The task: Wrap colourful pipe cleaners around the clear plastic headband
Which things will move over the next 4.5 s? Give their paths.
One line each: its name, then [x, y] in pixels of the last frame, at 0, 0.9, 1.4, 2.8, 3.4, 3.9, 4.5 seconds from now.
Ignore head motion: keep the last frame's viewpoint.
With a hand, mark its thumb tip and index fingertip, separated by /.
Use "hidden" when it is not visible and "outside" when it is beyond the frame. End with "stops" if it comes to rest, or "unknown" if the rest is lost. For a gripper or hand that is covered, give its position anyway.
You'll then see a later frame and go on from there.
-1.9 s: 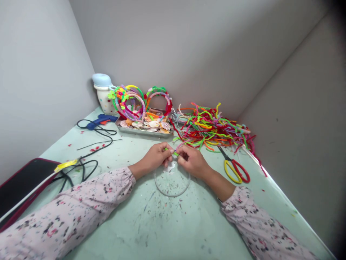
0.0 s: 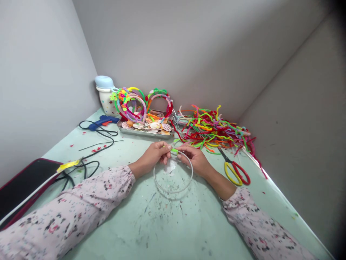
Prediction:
right hand: [179, 156]/[176, 151] [181, 155]/[176, 151] [181, 154]/[177, 150] [181, 152]/[179, 157] stops

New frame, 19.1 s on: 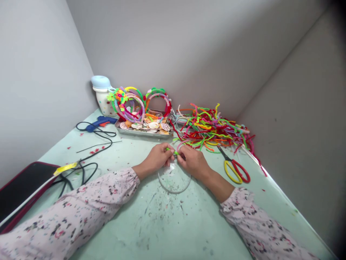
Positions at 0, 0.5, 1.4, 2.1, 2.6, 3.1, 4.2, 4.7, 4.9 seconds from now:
clear plastic headband with green pipe cleaner wrap: [175, 192] [175, 189] [190, 177] [185, 183] [190, 180] [188, 183] [198, 183] [184, 189] [188, 177]
left hand: [176, 151]/[174, 155] [175, 147]/[173, 150] [178, 150]/[177, 153] [175, 153]/[172, 155] [175, 154]/[175, 155] [175, 152]/[174, 154] [171, 141]/[172, 141] [175, 145]/[175, 150] [168, 140]/[171, 141]
right hand: [180, 156]/[180, 156] [181, 154]/[178, 152] [181, 150]/[179, 152] [178, 153]/[177, 156] [177, 153]/[178, 157] [177, 153]/[178, 156] [190, 142]/[187, 143] [186, 145]/[180, 144] [190, 142]/[184, 141]

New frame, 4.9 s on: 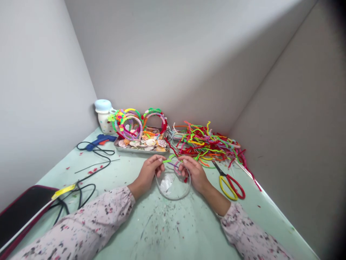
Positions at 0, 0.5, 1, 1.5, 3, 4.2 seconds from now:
clear plastic headband with green pipe cleaner wrap: [183, 197] [188, 194] [188, 181] [189, 178] [185, 170] [177, 168]
left hand: [164, 160]/[166, 160] [169, 164]/[169, 168] [164, 158]/[165, 164] [163, 158]/[164, 164] [166, 160]/[168, 163] [167, 161]/[167, 162]
right hand: [184, 161]/[178, 160] [182, 162]/[177, 162] [184, 159]/[180, 162] [185, 159]/[181, 162] [181, 160]/[179, 166] [177, 165]/[174, 167]

